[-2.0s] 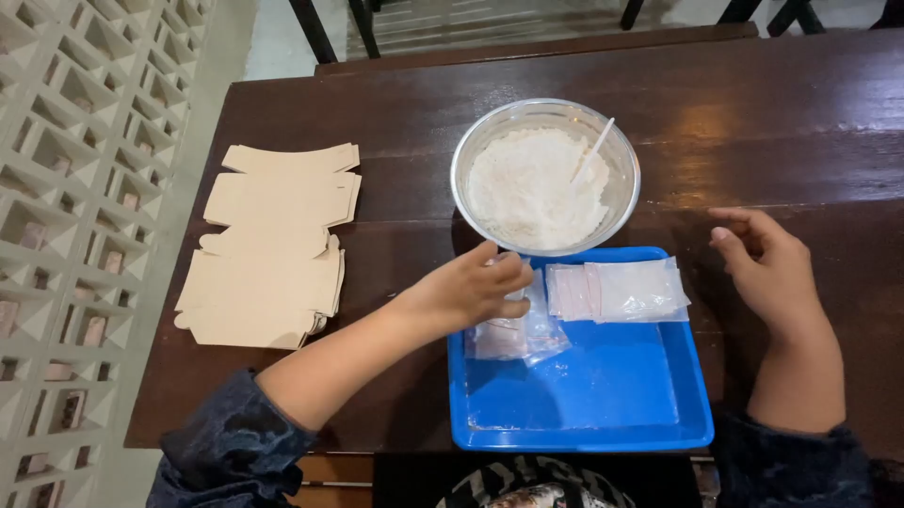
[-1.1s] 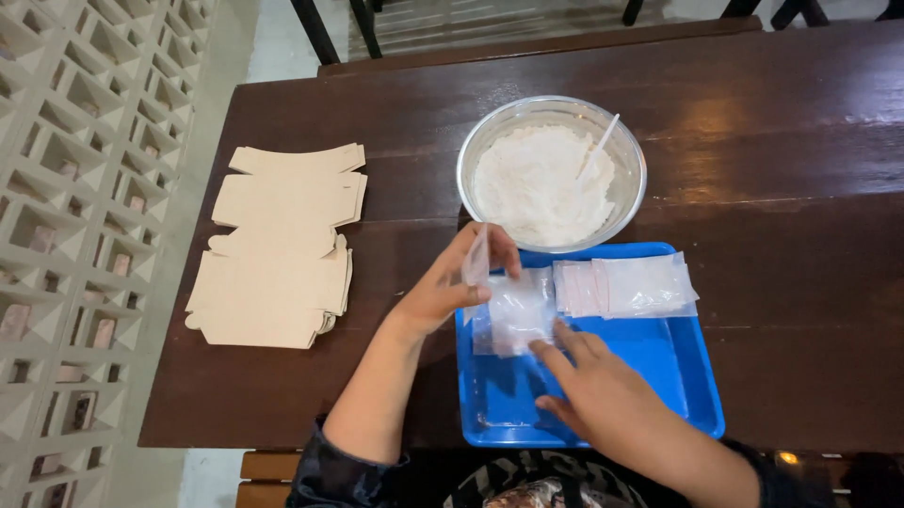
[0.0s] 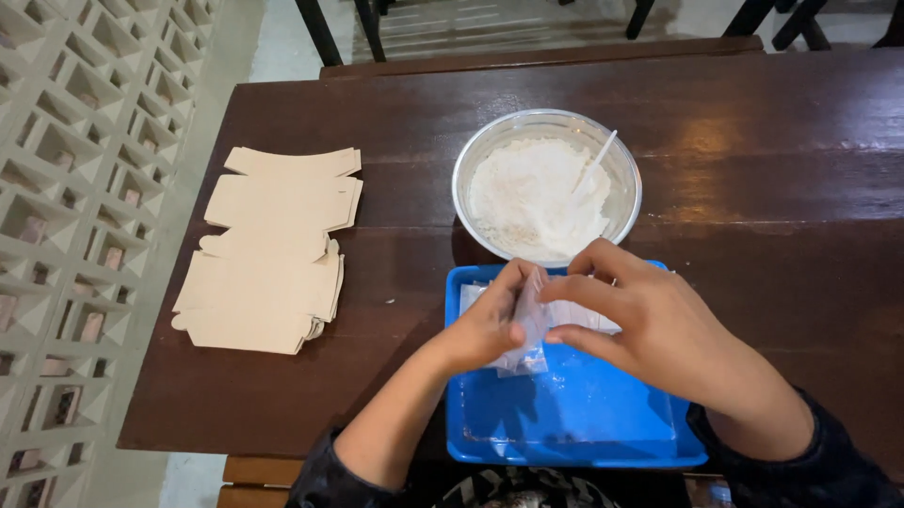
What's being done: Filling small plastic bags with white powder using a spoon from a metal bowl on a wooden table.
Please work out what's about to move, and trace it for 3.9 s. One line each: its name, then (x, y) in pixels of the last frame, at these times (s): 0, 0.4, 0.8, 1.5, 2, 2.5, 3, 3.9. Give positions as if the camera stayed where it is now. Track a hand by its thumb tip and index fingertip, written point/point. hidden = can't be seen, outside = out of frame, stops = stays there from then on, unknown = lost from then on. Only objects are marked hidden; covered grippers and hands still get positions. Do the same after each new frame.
small clear zip bag: (531, 308) (530, 318) (529, 314) (512, 302) (513, 294) (510, 297) (516, 294) (514, 289)
white plastic spoon: (593, 164) (593, 164) (593, 164) (593, 164) (594, 171) (597, 200) (616, 227) (620, 218)
left hand: (523, 329)/(543, 298) (562, 373)/(554, 284) (562, 343)/(547, 282) (547, 318)/(533, 284) (546, 320)/(531, 273) (549, 316)/(531, 268) (550, 313)/(531, 257) (546, 306)/(518, 264)
right hand: (553, 338)/(542, 296) (564, 328)/(560, 324) (559, 317)/(566, 318) (634, 202)/(630, 191) (611, 159)/(604, 150) (604, 195)/(594, 192) (630, 231)/(609, 222) (644, 208)/(634, 207)

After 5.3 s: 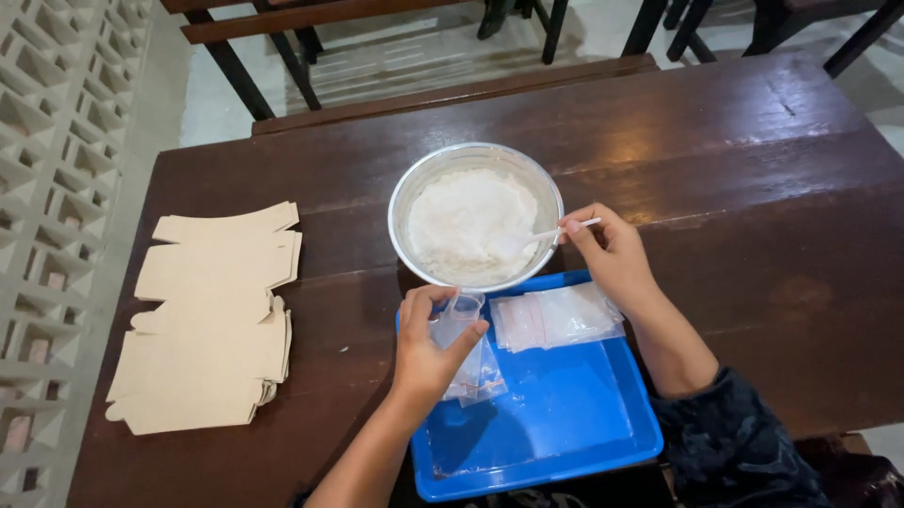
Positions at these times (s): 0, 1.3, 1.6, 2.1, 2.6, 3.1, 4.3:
white plastic spoon: (548, 234) (561, 224) (551, 248) (502, 317) (555, 246) (548, 221) (551, 227)
right hand: (569, 222)/(556, 226) (628, 195)/(608, 209) (611, 212)/(591, 229) (543, 326)/(528, 319) (619, 222)/(601, 228) (572, 217)/(564, 220) (600, 202)/(579, 209)

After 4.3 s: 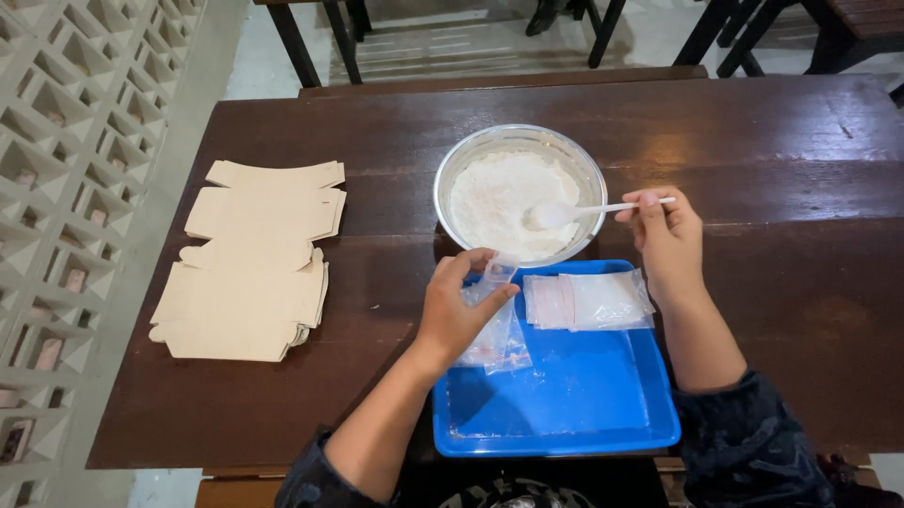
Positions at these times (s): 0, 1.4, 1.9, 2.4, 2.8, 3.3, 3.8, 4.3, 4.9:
small clear zip bag: (489, 282) (491, 313) (490, 309) (487, 311) (490, 312) (490, 315) stops
white plastic spoon: (599, 209) (555, 293) (589, 223) (567, 227) (577, 230) stops
left hand: (515, 291)/(491, 259) (518, 316)/(497, 275) (515, 323)/(493, 281) (512, 327)/(492, 285) (511, 331)/(497, 291) (511, 334)/(497, 288) (516, 338)/(503, 295) stops
right hand: (650, 191)/(627, 196) (610, 298)/(589, 309) (649, 239)/(624, 229) (599, 244)/(589, 231) (649, 263)/(647, 231) outside (828, 304)/(820, 283) (828, 300)/(811, 278) (812, 291)/(796, 270)

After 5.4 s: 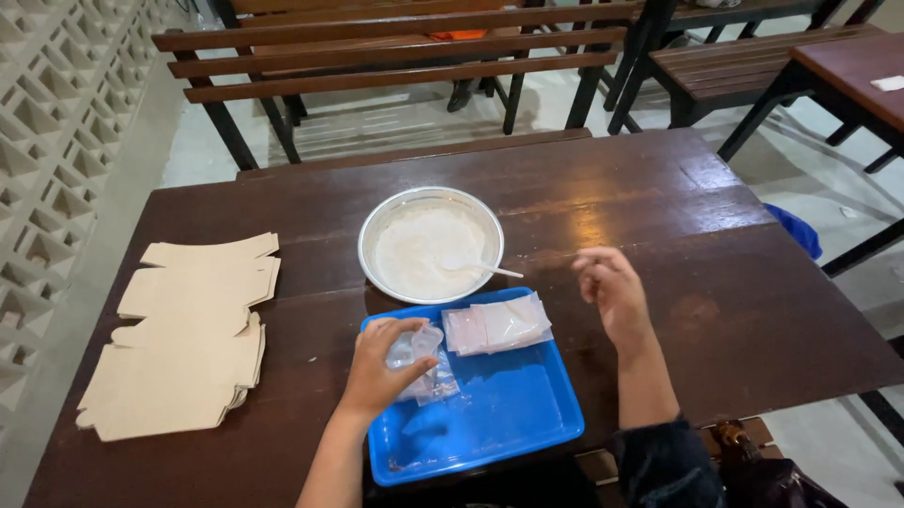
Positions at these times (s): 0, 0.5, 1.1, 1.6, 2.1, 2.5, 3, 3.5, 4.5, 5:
right hand: (595, 269)/(584, 255) (505, 282)/(506, 260) (510, 259)/(502, 254) (501, 267)/(489, 265) (501, 272)/(491, 265) (510, 264)/(500, 260) (514, 262)/(502, 257) (510, 268)/(498, 261) (512, 269)/(501, 262) (519, 265)/(510, 257)

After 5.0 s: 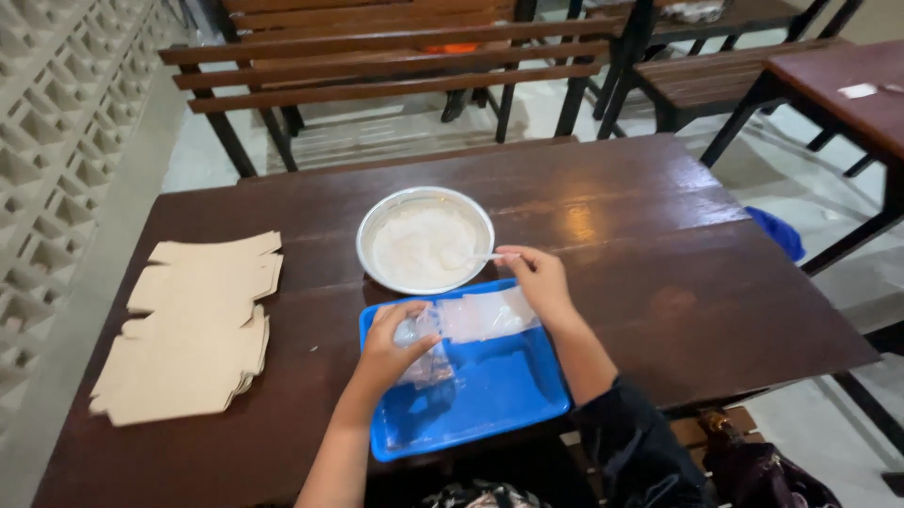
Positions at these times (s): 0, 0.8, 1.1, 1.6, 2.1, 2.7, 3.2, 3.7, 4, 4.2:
white plastic spoon: (479, 257) (479, 250) (484, 247) (477, 254) (453, 272) (403, 287) (400, 296) (403, 297) (441, 263) (485, 235)
left hand: (440, 341)/(426, 309) (429, 329)/(411, 307) (429, 330)/(413, 304) (436, 335)/(417, 302) (433, 333)/(416, 304) (428, 329)/(409, 297) (429, 329)/(407, 291) (430, 324)/(404, 286) (426, 327)/(406, 295) (428, 329)/(408, 298)
right hand: (508, 256)/(500, 248) (519, 237)/(503, 235) (528, 224)/(513, 227) (516, 218)/(504, 226) (483, 217)/(473, 234) (395, 279)/(397, 273) (392, 279)/(400, 288) (396, 293)/(403, 290) (464, 231)/(456, 242) (522, 207)/(507, 215)

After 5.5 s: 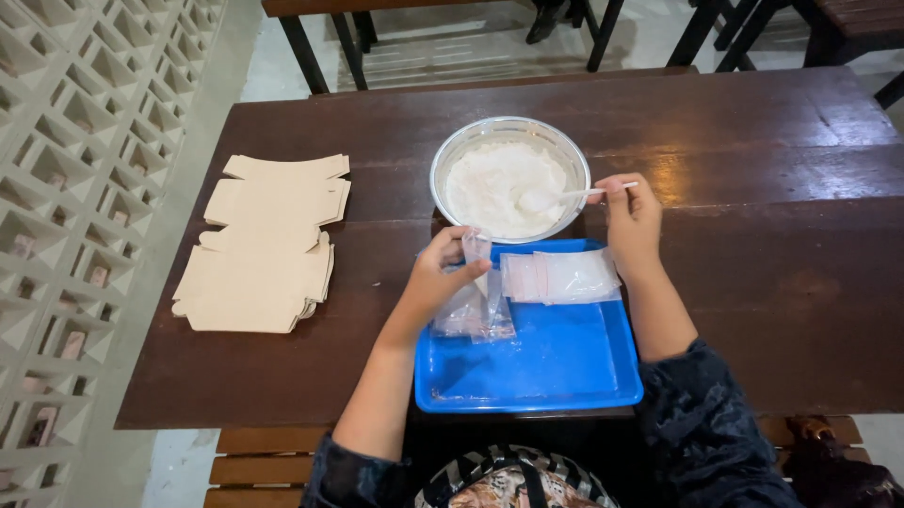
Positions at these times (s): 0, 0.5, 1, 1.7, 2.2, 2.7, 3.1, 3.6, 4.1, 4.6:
small clear zip bag: (476, 261) (478, 261) (487, 270) (484, 282) (486, 278) (482, 275) (474, 270) (469, 266) stops
white plastic spoon: (576, 193) (583, 192) (597, 185) (541, 218) (488, 248) (495, 241) (497, 233) (601, 176) (571, 192) (584, 191)
left hand: (493, 270)/(475, 233) (498, 266)/(479, 232) (503, 291)/(487, 247) (504, 295)/(489, 256) (502, 286)/(489, 241) (507, 290)/(493, 241) (498, 274)/(484, 227) (491, 276)/(464, 237) (484, 268)/(466, 229) (466, 257)/(469, 223)
right hand: (616, 177)/(600, 184) (631, 177)/(614, 183) (653, 166)/(636, 171) (577, 166)/(563, 187) (484, 234)/(493, 238) (498, 223)/(500, 228) (510, 220)/(509, 224) (646, 167)/(632, 169) (597, 188)/(582, 189) (620, 186)/(603, 185)

